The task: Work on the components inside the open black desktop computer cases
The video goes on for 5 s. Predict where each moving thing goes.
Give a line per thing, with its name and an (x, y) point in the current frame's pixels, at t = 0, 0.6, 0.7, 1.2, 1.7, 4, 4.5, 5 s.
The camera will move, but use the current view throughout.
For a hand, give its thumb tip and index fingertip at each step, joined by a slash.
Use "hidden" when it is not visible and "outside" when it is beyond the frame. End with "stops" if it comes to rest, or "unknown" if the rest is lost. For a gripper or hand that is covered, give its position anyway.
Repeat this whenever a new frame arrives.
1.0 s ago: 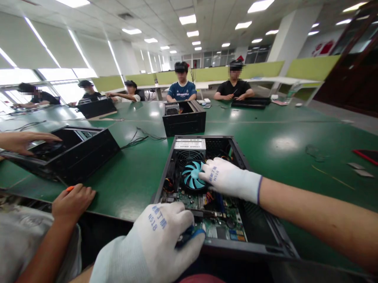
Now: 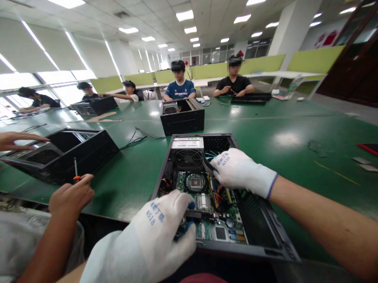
black computer case with green motherboard: (210, 197) (210, 197) (210, 197) (210, 197) (210, 197) (143, 169) (117, 162) (117, 162)
CPU cooler with turquoise fan: (215, 161) (216, 159) (217, 158) (216, 160) (215, 160) (138, 149) stops
left hand: (149, 208)/(153, 202) (193, 185)/(197, 176) (193, 186)/(197, 176) (196, 187)/(197, 178) (197, 185)/(200, 178) unknown
right hand: (215, 171)/(219, 171) (215, 163)/(222, 165) (216, 164)/(222, 166) (217, 165)/(221, 166) (218, 166)/(221, 167) (175, 152)/(174, 149) (164, 133)/(165, 130) (177, 119)/(181, 112)

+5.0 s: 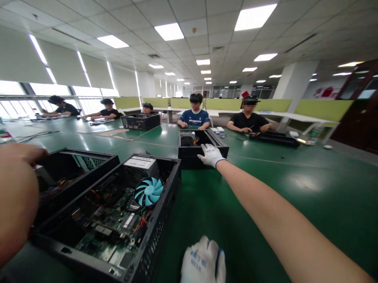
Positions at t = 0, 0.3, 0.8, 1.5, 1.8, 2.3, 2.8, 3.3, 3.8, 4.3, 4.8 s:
black computer case with dark motherboard: (202, 149) (204, 151) (232, 176) (274, 251) (277, 280) outside outside (257, 282) outside outside outside
dark CPU cooler with orange label: hidden hidden (216, 171) (216, 171) (216, 171) (216, 171) (208, 235) (232, 230) (247, 236) (250, 230) (259, 233)
small slim hand tool: hidden hidden hidden (180, 248) outside outside outside outside outside hidden hidden
left hand: (214, 254)/(213, 243) (206, 243)/(204, 245) (201, 239)/(202, 236) (88, 272)/(102, 261) (94, 262)/(103, 256) outside (80, 222)/(105, 216) (98, 281)/outside outside outside (235, 274)/(231, 251)
right hand: (197, 155)/(202, 146) (202, 153)/(207, 148) (235, 190)/(241, 183) outside outside unknown

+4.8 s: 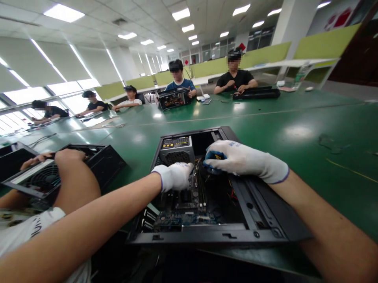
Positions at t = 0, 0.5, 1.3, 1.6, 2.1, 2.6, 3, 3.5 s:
left hand: (190, 183)/(191, 175) (182, 186)/(188, 172) (183, 183)/(186, 176) (184, 182)/(186, 176) stops

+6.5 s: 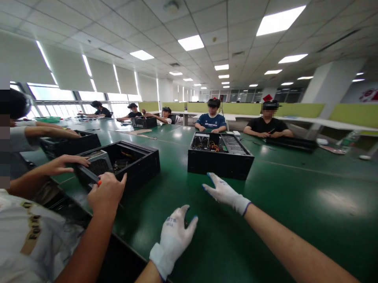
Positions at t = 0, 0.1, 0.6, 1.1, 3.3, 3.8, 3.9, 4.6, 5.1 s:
black computer case with red graphics card: (219, 155) (219, 155) (218, 153) (226, 164) (293, 260) (287, 259) (286, 259) (286, 260) (289, 267)
small black CPU cooler with metal heatsink: hidden hidden hidden hidden (256, 224) (242, 217) (244, 217) (264, 217) (267, 220)
left hand: (196, 217)/(192, 207) (193, 222)/(191, 211) (116, 208)/(131, 194) (143, 218)/(140, 225) (217, 262)/(203, 249) (214, 262)/(200, 249) (214, 263)/(201, 249) (211, 263)/(197, 246) (212, 250)/(195, 229)
right hand: (203, 185)/(209, 173) (212, 176)/(218, 164) (214, 157)/(220, 154) (222, 169)/(228, 167) unknown

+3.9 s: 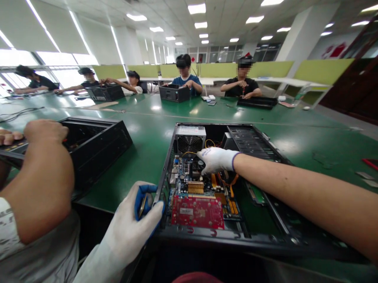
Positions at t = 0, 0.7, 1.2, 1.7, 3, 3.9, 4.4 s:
small black CPU cooler with metal heatsink: (202, 165) (217, 161) (220, 163) (215, 165) (225, 167) stops
left hand: (163, 200)/(156, 195) (161, 201)/(154, 194) (158, 192)/(149, 181) (210, 159)/(204, 155) (198, 177)/(202, 167) stops
right hand: (203, 174)/(200, 161) (223, 170)/(218, 157) (226, 174)/(219, 161) (220, 172)/(213, 159) (228, 174)/(221, 163) stops

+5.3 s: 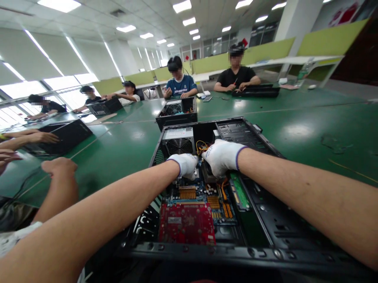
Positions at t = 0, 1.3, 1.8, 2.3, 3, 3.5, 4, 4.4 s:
black computer case with red graphics card: (213, 194) (206, 188) (150, 182) (89, 169) (78, 167) stops
small black CPU cooler with metal heatsink: (210, 169) (179, 173) (179, 173) (179, 173) hidden hidden hidden hidden
left hand: (194, 180)/(195, 165) (181, 247)/(182, 220) (104, 211)/(109, 206) (131, 204)/(126, 186) (178, 189)/(178, 180) (191, 176)/(190, 169) stops
right hand: (218, 176)/(210, 166) (276, 161)/(268, 147) (191, 152)/(194, 154) (120, 153)/(130, 149) (197, 163)/(199, 157) (202, 163)/(200, 157) stops

